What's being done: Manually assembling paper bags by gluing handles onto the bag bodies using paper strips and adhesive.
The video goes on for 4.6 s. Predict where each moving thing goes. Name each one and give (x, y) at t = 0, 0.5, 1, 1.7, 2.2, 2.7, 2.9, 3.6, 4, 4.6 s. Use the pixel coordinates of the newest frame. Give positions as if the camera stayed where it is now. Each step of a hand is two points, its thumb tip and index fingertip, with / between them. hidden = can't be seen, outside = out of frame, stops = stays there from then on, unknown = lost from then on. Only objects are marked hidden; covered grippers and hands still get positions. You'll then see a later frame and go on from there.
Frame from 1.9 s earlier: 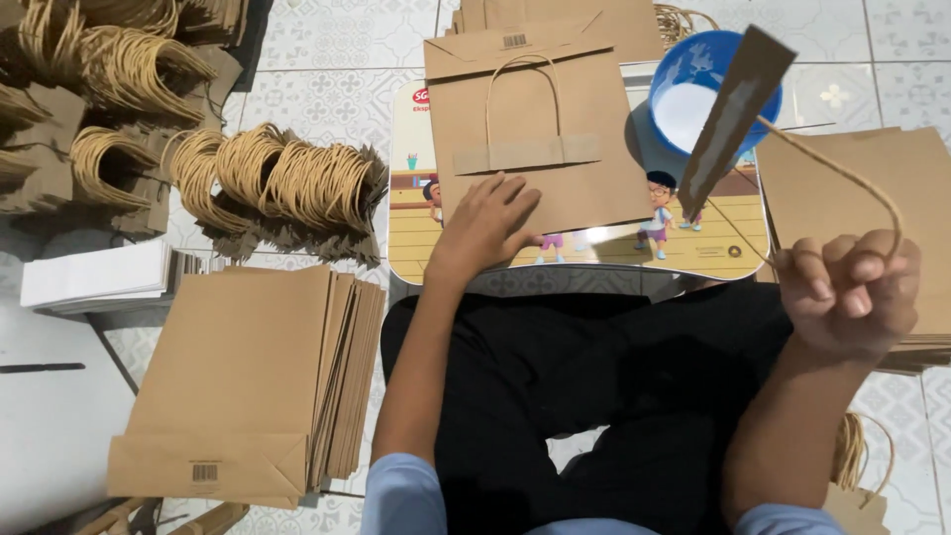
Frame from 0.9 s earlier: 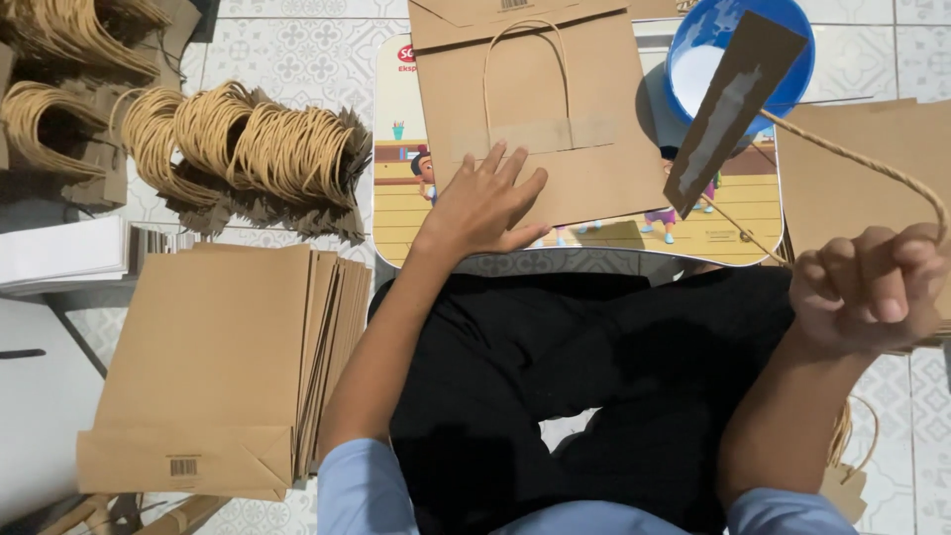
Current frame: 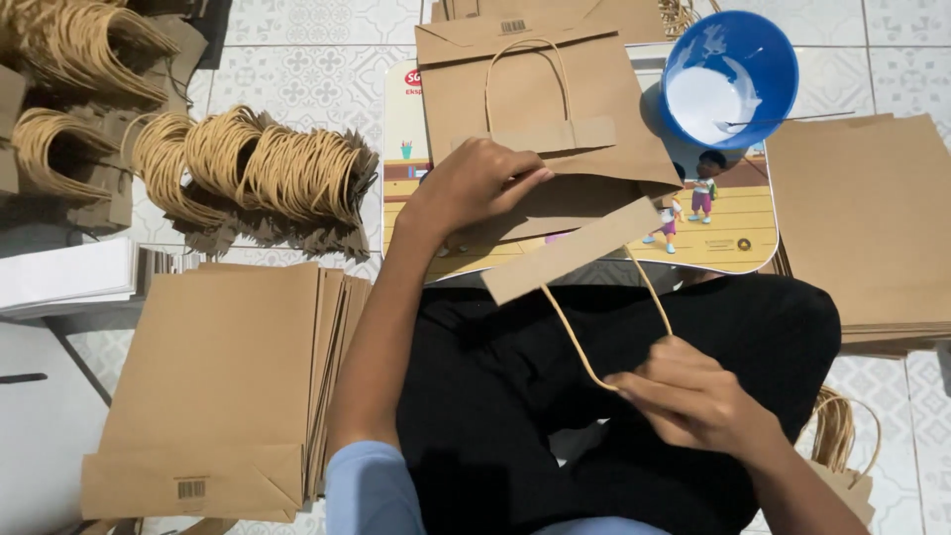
twisted paper handle with strip: (597, 297) (586, 273) (574, 252) stops
left hand: (541, 173)/(532, 181) (552, 178)/(540, 184) (555, 193)/(544, 198) (558, 198)/(559, 199) (555, 199)/(559, 198) (552, 202)/(556, 200) stops
right hand: (623, 388)/(615, 379) (591, 342)/(581, 343) (580, 317)/(567, 317) stops

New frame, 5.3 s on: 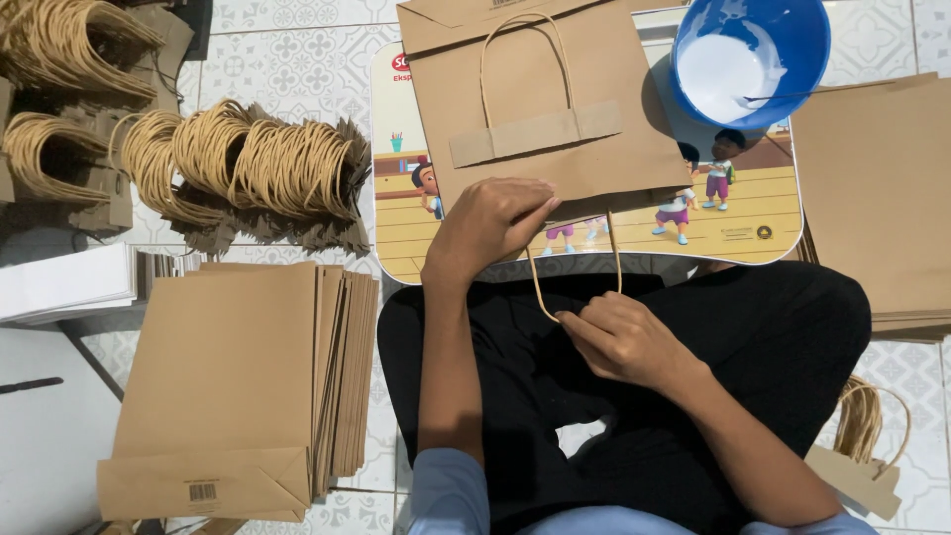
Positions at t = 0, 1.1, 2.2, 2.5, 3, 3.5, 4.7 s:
brown paper bag: (538, 100) (523, 106) (528, 112) stops
twisted paper handle with strip: (572, 253) (560, 264) (563, 268) (552, 291) (561, 268) (555, 272) (566, 270)
left hand: (549, 204)/(555, 204) (534, 238)/(529, 231) (510, 243)/(524, 197) (503, 240)/(504, 193) (495, 230)/(499, 195) (497, 230)/(497, 195) (478, 260)/(491, 216)
right hand: (571, 318)/(562, 317) (563, 250)/(556, 207) (534, 257)/(529, 210) (523, 259)/(520, 212) (574, 239)/(572, 197) (542, 245)/(535, 206) (551, 237)/(536, 208)

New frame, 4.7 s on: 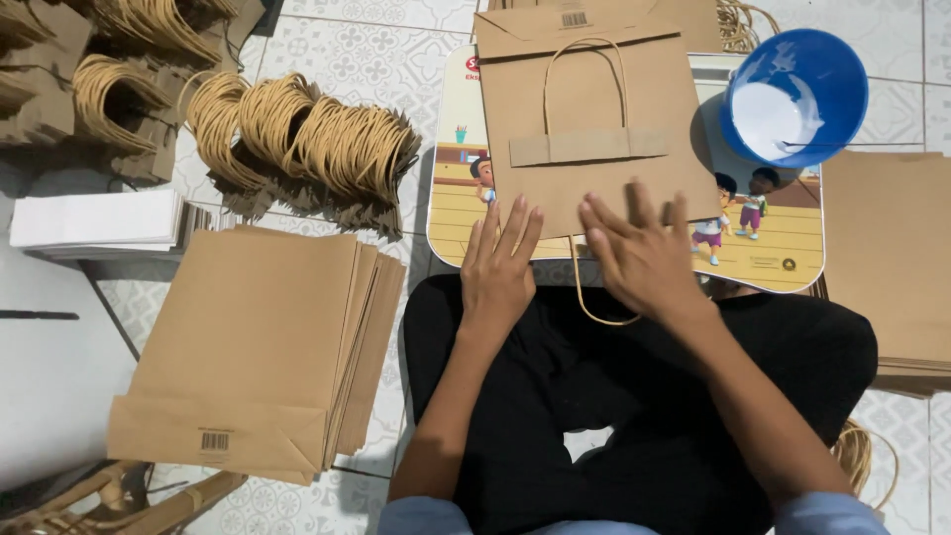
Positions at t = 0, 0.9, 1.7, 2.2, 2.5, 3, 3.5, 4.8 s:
twisted paper handle with strip: (602, 270) (638, 269) (635, 269) (610, 266) (610, 266) (606, 261) (611, 260) (604, 288)
left hand: (519, 250)/(541, 208) (516, 247)/(525, 201) (519, 241)/(532, 207) (520, 245)/(531, 207) (538, 253)/(545, 210) (546, 234)/(564, 205) (547, 236)/(568, 206) (545, 244)/(567, 206)
right hand: (594, 235)/(580, 208) (537, 251)/(528, 217) (542, 268)/(537, 234) (636, 215)/(633, 183) (658, 219)/(651, 185) (661, 242)/(647, 210) (646, 200)/(640, 171) (572, 242)/(564, 208)

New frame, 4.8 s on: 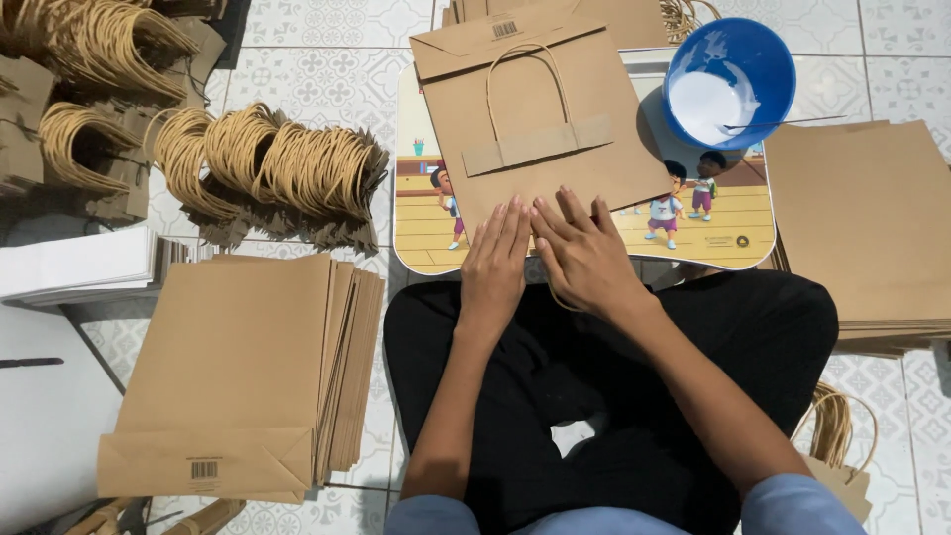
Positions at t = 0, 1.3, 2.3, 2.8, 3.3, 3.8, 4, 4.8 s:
brown paper bag: (535, 119) (530, 131) (443, 85) (510, 138) (552, 137) stops
twisted paper handle with strip: (572, 282) (569, 277) (411, 280) (535, 287) (596, 288) stops
twisted paper handle with strip: (532, 111) (519, 118) (787, 65) (663, 99) (588, 150) (586, 154) (569, 166) (612, 177)
left hand: (514, 245)/(530, 207) (512, 258)/(531, 228) (462, 238)/(461, 228) (564, 222)/(550, 222) (641, 262)/(628, 263) (552, 264)/(558, 253) (534, 190)/(546, 164) (553, 234)/(586, 197)
right hand: (538, 240)/(528, 209) (582, 172)/(592, 132) (768, 173)/(783, 134) (684, 186)/(706, 149) (626, 202)/(644, 174) (624, 212)/(642, 183) (623, 213)/(644, 178) (822, 126)/(829, 123)

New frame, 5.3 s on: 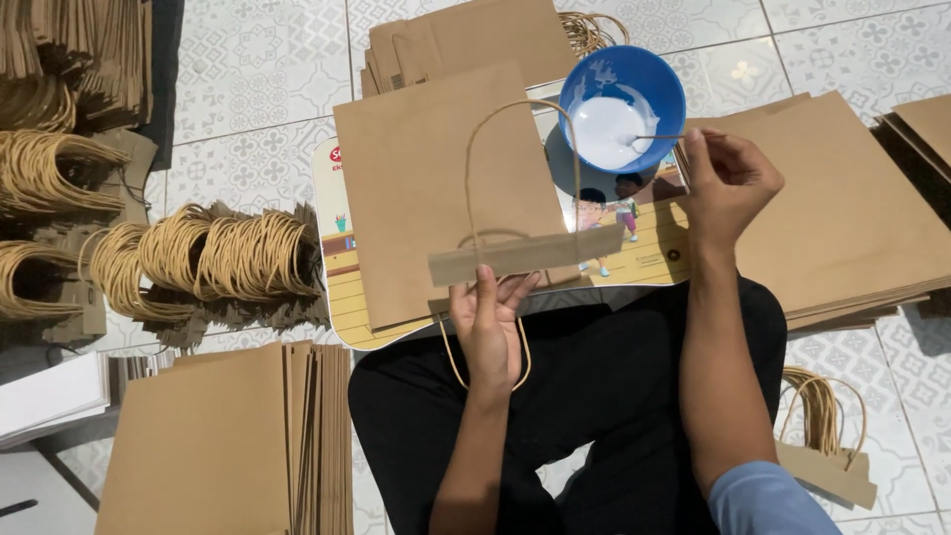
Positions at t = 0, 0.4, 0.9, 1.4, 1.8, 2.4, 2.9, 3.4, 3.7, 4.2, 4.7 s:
twisted paper handle with strip: (523, 208) (517, 204) (506, 200) (506, 196) (506, 197) (505, 198) (502, 197) (497, 197) stops
thin glue brush: (678, 137) (677, 128) (681, 127) (567, 205) (558, 215) (554, 220) (555, 219) (559, 219) (561, 216) (566, 214) (576, 210)
left hand: (480, 271)/(478, 249) (485, 271)/(479, 235) (484, 268)/(465, 234) (490, 269)/(471, 232) (491, 269)/(472, 232) (488, 272)/(470, 233) (485, 273)/(469, 233) (482, 273)/(466, 233) stops
right hand: (689, 133)/(704, 135) (707, 132)/(717, 125) (731, 134)/(741, 128) (607, 198)/(617, 178) (596, 207)/(606, 187) (587, 212)/(599, 192) (592, 211)/(603, 192) (595, 208)/(608, 189) (600, 206)/(613, 188) (604, 203)/(617, 186) (614, 199)/(627, 182)

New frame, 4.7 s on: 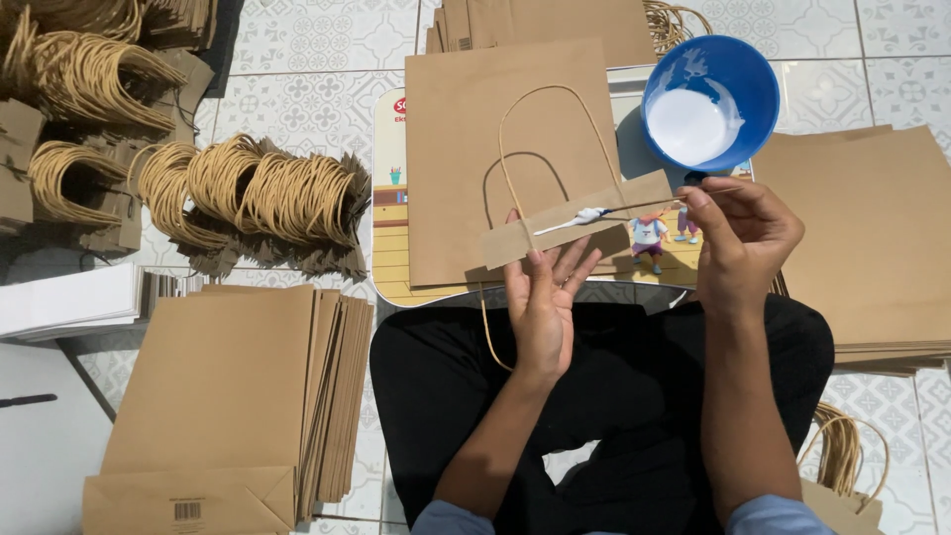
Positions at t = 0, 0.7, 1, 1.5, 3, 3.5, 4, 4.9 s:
thin glue brush: (648, 204) (659, 198) (665, 196) (670, 195) (601, 222) (594, 226) stops
left hand: (536, 255)/(520, 213) (529, 255)/(522, 216) (524, 253)/(521, 215) (519, 253)/(532, 234) (551, 249)/(525, 215) (555, 252)/(524, 219) stops
right hand: (689, 199)/(707, 183) (704, 192)/(721, 177) (709, 191)/(726, 176) (714, 188)/(729, 173) (650, 208)/(659, 193) (642, 211)/(651, 196) (636, 215)/(644, 198) (647, 210)/(657, 195)

